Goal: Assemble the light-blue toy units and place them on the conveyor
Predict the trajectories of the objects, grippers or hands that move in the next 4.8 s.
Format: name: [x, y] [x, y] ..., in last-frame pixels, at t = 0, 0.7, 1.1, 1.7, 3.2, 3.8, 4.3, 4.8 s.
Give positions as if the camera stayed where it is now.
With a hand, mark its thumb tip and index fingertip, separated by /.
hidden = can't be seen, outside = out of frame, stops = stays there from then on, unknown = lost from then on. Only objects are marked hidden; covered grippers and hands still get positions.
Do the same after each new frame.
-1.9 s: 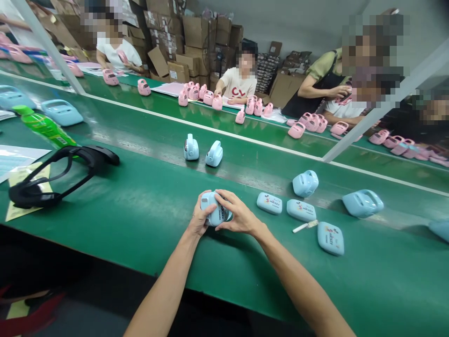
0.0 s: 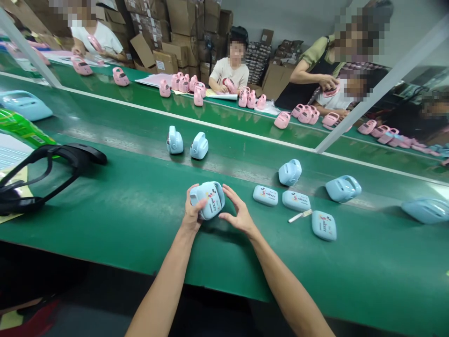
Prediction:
left hand: [206, 200]/[198, 188] [204, 213]/[198, 189] [194, 197]/[200, 188] [207, 196]/[206, 190] [207, 186]/[209, 184] [207, 188]/[207, 184] [205, 186]/[210, 186] [203, 185]/[209, 184]
right hand: [217, 216]/[219, 189] [220, 211]/[228, 186] [207, 224]/[211, 190] [214, 224]/[203, 193] [213, 217]/[209, 183] [210, 220]/[207, 184] [218, 202]/[217, 174] [212, 210]/[211, 180]

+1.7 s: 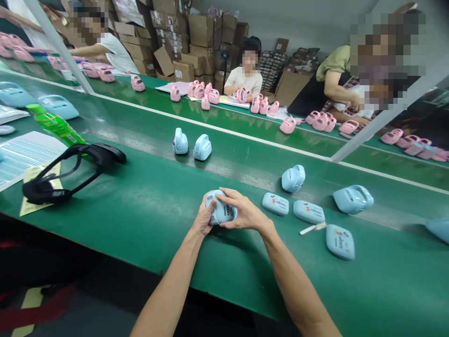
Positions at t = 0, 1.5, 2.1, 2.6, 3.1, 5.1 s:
light-blue toy speaker with handle: [220, 207] [221, 200] [219, 200] [221, 200] [219, 199] [227, 199]
left hand: [216, 199]/[216, 192] [217, 189]/[219, 187] [218, 191]/[217, 187] [215, 189]/[220, 189] [213, 187]/[219, 187] [213, 184]/[218, 188]
right hand: [222, 227]/[213, 196] [221, 221]/[220, 186] [219, 223]/[218, 187] [227, 205]/[228, 177] [221, 214]/[222, 183] [225, 213]/[237, 186]

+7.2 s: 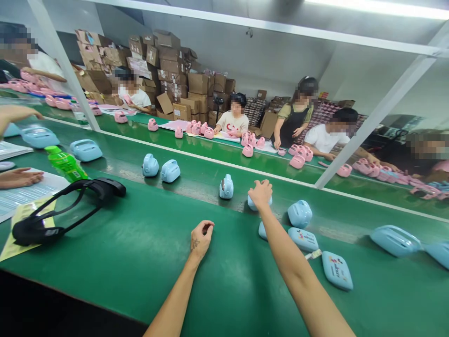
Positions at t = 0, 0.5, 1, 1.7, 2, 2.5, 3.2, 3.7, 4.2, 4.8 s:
light-blue toy speaker with handle: [257, 201] [261, 202] [250, 215] [200, 245] [215, 226] [230, 228] [225, 235] [222, 231] [227, 232] [242, 232]
light-blue Mickey cover: [263, 230] [263, 230] [263, 230] [266, 234] [265, 228] [268, 228] [272, 219] [223, 224] [220, 231] [224, 232]
left hand: [213, 226]/[214, 226] [212, 225]/[214, 226] [223, 232]/[218, 219] [202, 228]/[223, 224] [205, 221]/[210, 216] [205, 217]/[209, 211] [202, 217]/[209, 212] [219, 228]/[211, 215] [215, 223]/[216, 218] [211, 224]/[217, 219]
right hand: [251, 190]/[253, 183] [266, 195]/[269, 194] [253, 199]/[247, 195] [270, 240]/[265, 232] [270, 237]/[266, 226] [274, 240]/[260, 223] [268, 223]/[264, 205] [220, 234]/[223, 211] [221, 250]/[218, 218] [233, 240]/[227, 213]

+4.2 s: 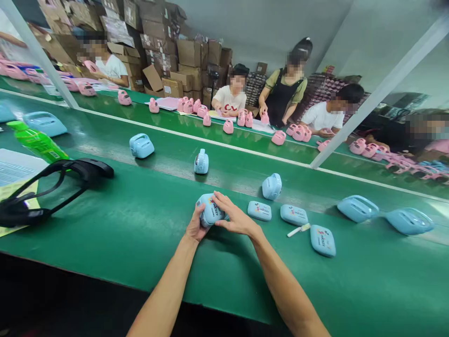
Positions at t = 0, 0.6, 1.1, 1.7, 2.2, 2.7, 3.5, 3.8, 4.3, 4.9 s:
light-blue toy speaker with handle: [209, 210] [213, 210] [214, 215] [217, 214] [213, 214] [218, 208] [214, 212] [214, 211] [216, 209] [230, 212]
light-blue Mickey cover: [209, 210] [209, 211] [214, 216] [218, 216] [215, 216] [215, 212] [213, 222] [212, 222] [215, 212] [224, 217]
left hand: [206, 203]/[208, 198] [203, 205]/[209, 200] [212, 209]/[211, 200] [218, 211]/[214, 202] [214, 210]/[210, 202] [206, 205]/[207, 198] [195, 201]/[206, 203] [195, 201]/[206, 203] [203, 196]/[215, 200] [216, 198]/[222, 204]
right hand: [212, 228]/[209, 198] [224, 219]/[218, 193] [213, 239]/[209, 201] [220, 236]/[211, 203] [213, 239]/[207, 203] [221, 219]/[229, 196] [235, 199]/[220, 207] [235, 197]/[220, 203] unknown

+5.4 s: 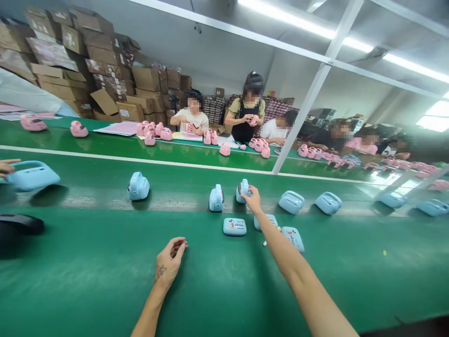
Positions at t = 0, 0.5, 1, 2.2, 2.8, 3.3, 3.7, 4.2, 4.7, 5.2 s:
light-blue toy speaker with handle: [216, 198] [216, 198] [200, 230] [188, 243] [173, 254] [183, 251] [187, 248] [191, 246] [188, 249] [184, 254]
light-blue Mickey cover: [239, 193] [234, 194] [228, 195] stops
light-blue Mickey cover: [234, 226] [234, 226] [234, 226] [233, 227] [190, 240] [187, 246] [190, 247] [189, 247] [193, 249] [194, 251]
left hand: [188, 243]/[184, 241] [189, 245]/[185, 242] [165, 225]/[177, 221] [177, 235]/[181, 226] [183, 241]/[179, 232] [180, 238]/[186, 232] [185, 240]/[185, 233] [184, 240]/[187, 234] [190, 243]/[186, 232] [194, 245]/[188, 233]
right hand: [242, 194]/[246, 192] [229, 197]/[219, 186] [196, 209]/[198, 212] [239, 236]/[230, 215] [188, 252]/[191, 226] [199, 243]/[195, 226] [194, 269]/[188, 231] [202, 255]/[194, 223] [194, 281]/[185, 235] [201, 275]/[185, 238]

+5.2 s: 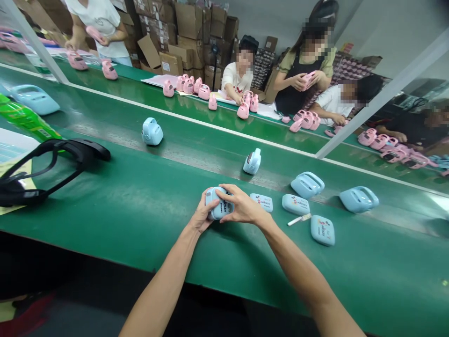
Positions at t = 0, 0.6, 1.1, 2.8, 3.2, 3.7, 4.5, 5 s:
light-blue Mickey cover: [219, 205] [214, 199] [217, 209] [216, 208] [215, 202] [219, 210] [220, 219] [219, 220]
left hand: [219, 200]/[214, 189] [214, 197]/[206, 186] [202, 186]/[210, 189] [195, 184]/[210, 187] [210, 197]/[210, 193] [218, 211]/[208, 190] [221, 221]/[215, 201] [221, 226]/[215, 202]
right hand: [221, 225]/[212, 192] [219, 209]/[225, 181] unknown

